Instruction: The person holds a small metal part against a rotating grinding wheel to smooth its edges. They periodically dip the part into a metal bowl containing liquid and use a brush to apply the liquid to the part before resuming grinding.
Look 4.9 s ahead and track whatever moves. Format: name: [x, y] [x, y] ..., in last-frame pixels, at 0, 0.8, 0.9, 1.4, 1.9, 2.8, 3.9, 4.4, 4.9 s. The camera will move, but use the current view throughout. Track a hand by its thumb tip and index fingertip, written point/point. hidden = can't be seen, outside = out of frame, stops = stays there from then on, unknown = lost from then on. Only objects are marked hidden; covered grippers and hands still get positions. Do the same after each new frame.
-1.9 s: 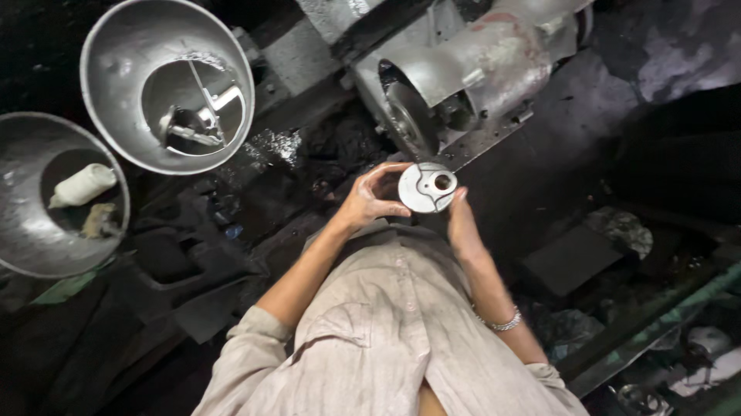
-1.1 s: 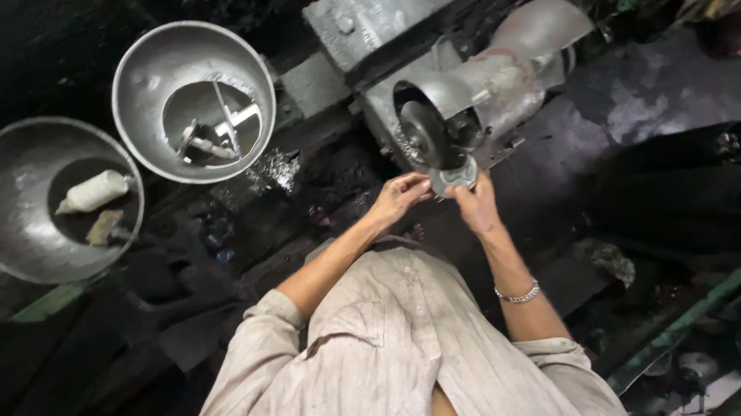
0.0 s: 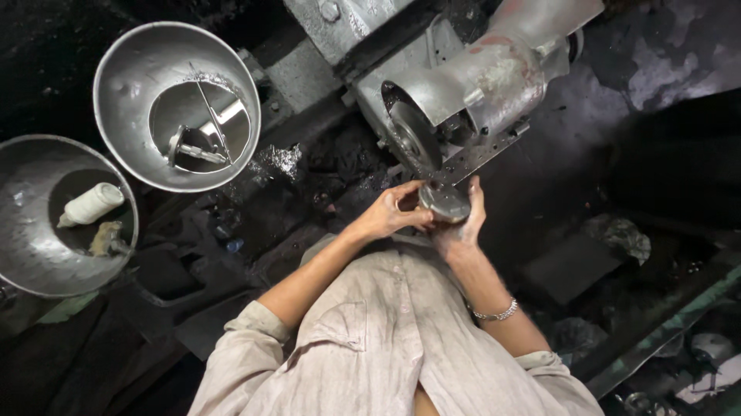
metal disc part with shaft: [443, 202] [444, 179] [446, 185] [418, 197] [404, 182] [416, 175] [406, 183] [411, 178] [413, 185]
left hand: [429, 216]/[435, 188] [434, 182]/[436, 178] [436, 196]/[436, 179] [404, 217]/[405, 186] [385, 186]/[400, 168] [404, 171]/[408, 168] [400, 196]/[396, 179] [410, 179]/[405, 167] [415, 184]/[402, 182]
right hand: [480, 186]/[438, 186] [476, 161]/[439, 179] [481, 171]/[437, 183] [454, 177]/[411, 206] [416, 178]/[408, 203] [428, 167]/[413, 182] [419, 185]/[412, 204] [423, 178]/[425, 198] [425, 182]/[428, 207]

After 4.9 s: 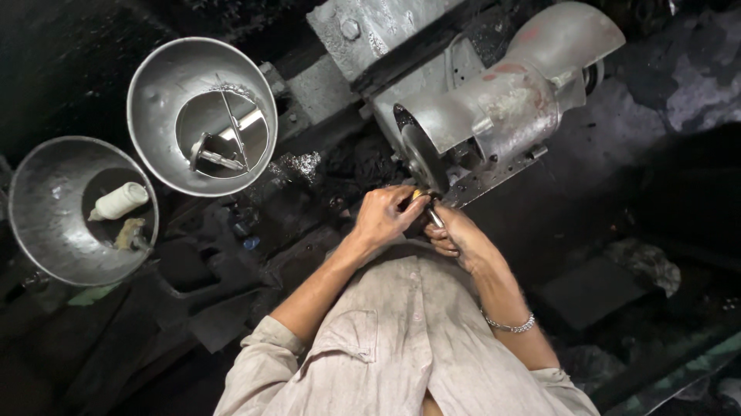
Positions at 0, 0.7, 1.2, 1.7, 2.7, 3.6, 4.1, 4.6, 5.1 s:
left hand: [425, 201]/[414, 197] [407, 215]/[404, 202] [413, 205]/[410, 196] [429, 204]/[428, 193] [418, 213]/[416, 199] [427, 197]/[422, 192] [424, 231]/[423, 210] [412, 217]/[414, 215] [418, 203]/[413, 204]
right hand: [436, 198]/[438, 224] [429, 205]/[420, 221] [433, 205]/[426, 218] [446, 205]/[437, 221] [434, 204]/[426, 224] [435, 199]/[432, 218] [438, 220]/[431, 242] [435, 206]/[425, 227] [435, 202]/[427, 221]

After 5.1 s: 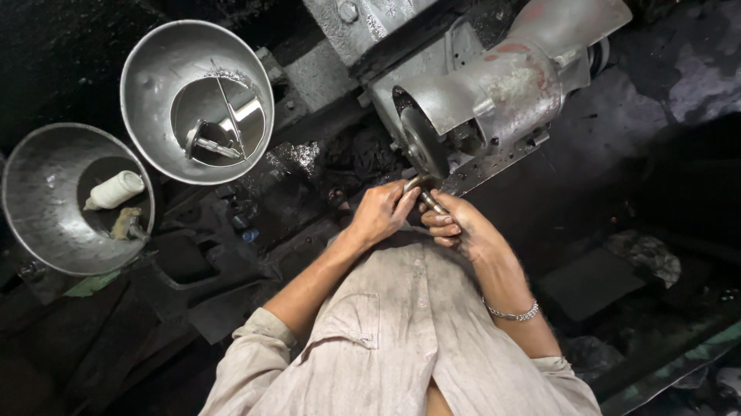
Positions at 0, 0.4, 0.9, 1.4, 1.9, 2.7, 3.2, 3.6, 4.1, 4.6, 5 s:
metal disc part with shaft: [419, 187] [421, 183] [416, 191] [418, 178] [427, 183] [417, 185] [419, 180] [429, 183] [433, 195] [422, 184] [421, 181]
left hand: [417, 191]/[412, 193] [425, 181]/[407, 183] [412, 209]/[414, 197] [416, 187]/[411, 185] [427, 186]/[419, 190] [411, 202]/[409, 189] [415, 188]/[415, 177] [427, 186]/[424, 181] [423, 213]/[423, 190] [416, 198]/[415, 186] [419, 188]/[415, 181]
right hand: [434, 191]/[427, 210] [435, 189]/[436, 206] [436, 191]/[427, 213] [435, 183]/[428, 199] [442, 186]/[437, 203] [434, 194]/[426, 207] [435, 189]/[429, 203] [443, 192]/[438, 206] [451, 201]/[438, 222] [440, 189]/[432, 209] [438, 188]/[431, 206]

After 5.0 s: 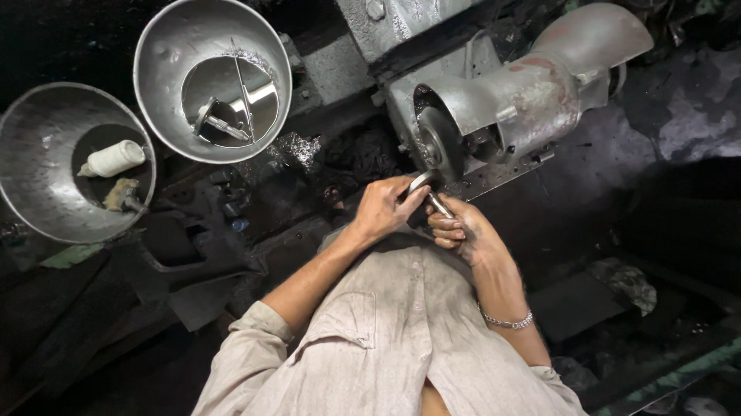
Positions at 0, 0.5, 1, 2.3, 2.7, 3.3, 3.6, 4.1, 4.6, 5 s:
metal disc part with shaft: [426, 185] [431, 183] [445, 195] [429, 190] [453, 208] [420, 188] [423, 188] [436, 202] [412, 193] [412, 189]
left hand: [425, 191]/[421, 184] [436, 183]/[420, 186] [442, 208]/[443, 189] [430, 188]/[429, 182] [448, 220]/[448, 200] [416, 197]/[417, 186] [427, 187]/[421, 185] [432, 213]/[429, 198] [409, 201]/[409, 194] [427, 182]/[407, 183]
right hand: [441, 194]/[433, 211] [445, 193]/[439, 209] [459, 204]/[446, 214] [442, 196]/[429, 213] [465, 218]/[450, 231] [434, 193]/[422, 213] [434, 192]/[427, 211] [443, 211]/[431, 221] [429, 197]/[419, 216] [419, 193]/[416, 210]

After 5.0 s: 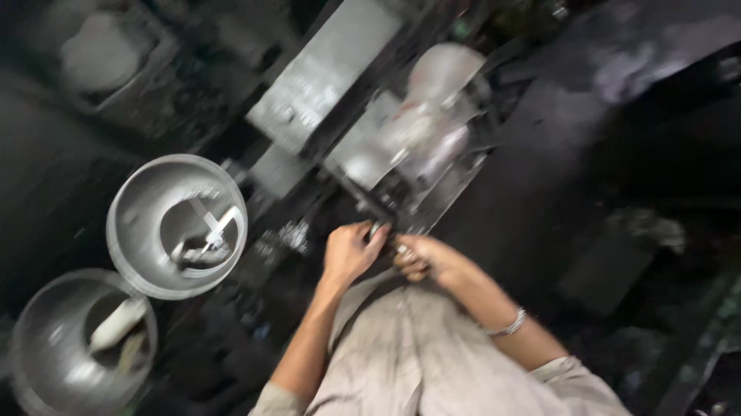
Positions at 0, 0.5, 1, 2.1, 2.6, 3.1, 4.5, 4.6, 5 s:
metal disc part with shaft: [383, 236] [369, 243] [370, 231] [393, 234] [385, 240] [388, 230] [405, 219] [408, 216] [411, 217]
left hand: [389, 226]/[374, 234] [367, 259]/[365, 254] [368, 228]/[364, 224] [395, 229]/[383, 229] [381, 255]/[376, 242] [384, 234]/[380, 236] [383, 204]/[410, 208] [386, 200]/[414, 206] [390, 204]/[414, 209]
right hand: [394, 235]/[397, 252] [382, 243]/[382, 259] [381, 233]/[383, 248] [410, 232]/[408, 253] [402, 238]/[398, 260] [404, 231]/[401, 250] [412, 224]/[411, 220] [417, 220]/[414, 215] [420, 220]/[420, 214]

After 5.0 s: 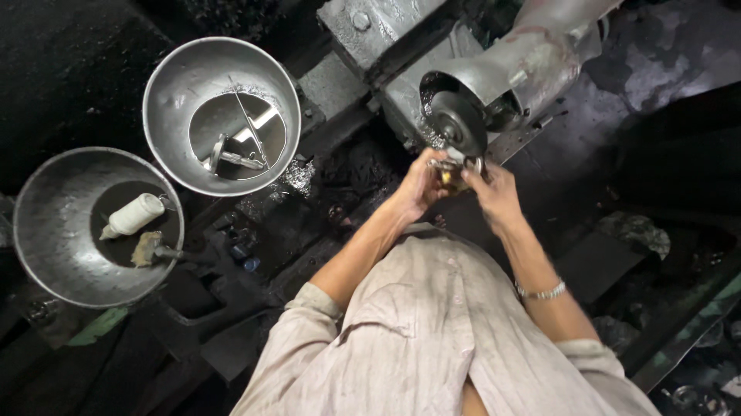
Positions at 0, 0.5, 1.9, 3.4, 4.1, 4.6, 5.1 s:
metal disc part with shaft: [456, 169] [454, 166] [462, 165] [439, 183] [468, 173] [451, 172] [472, 172]
left hand: [441, 149]/[461, 161] [441, 148]/[459, 161] [451, 148]/[464, 155] [427, 179]/[446, 185] [455, 173]/[464, 168] [439, 166]/[456, 174] [463, 178]/[471, 170]
right hand: [464, 174]/[464, 168] [465, 166]/[463, 157] [472, 165]/[468, 150] [444, 173]/[440, 170] [477, 165]/[474, 158] [457, 164]/[457, 156] [476, 173]/[473, 162]

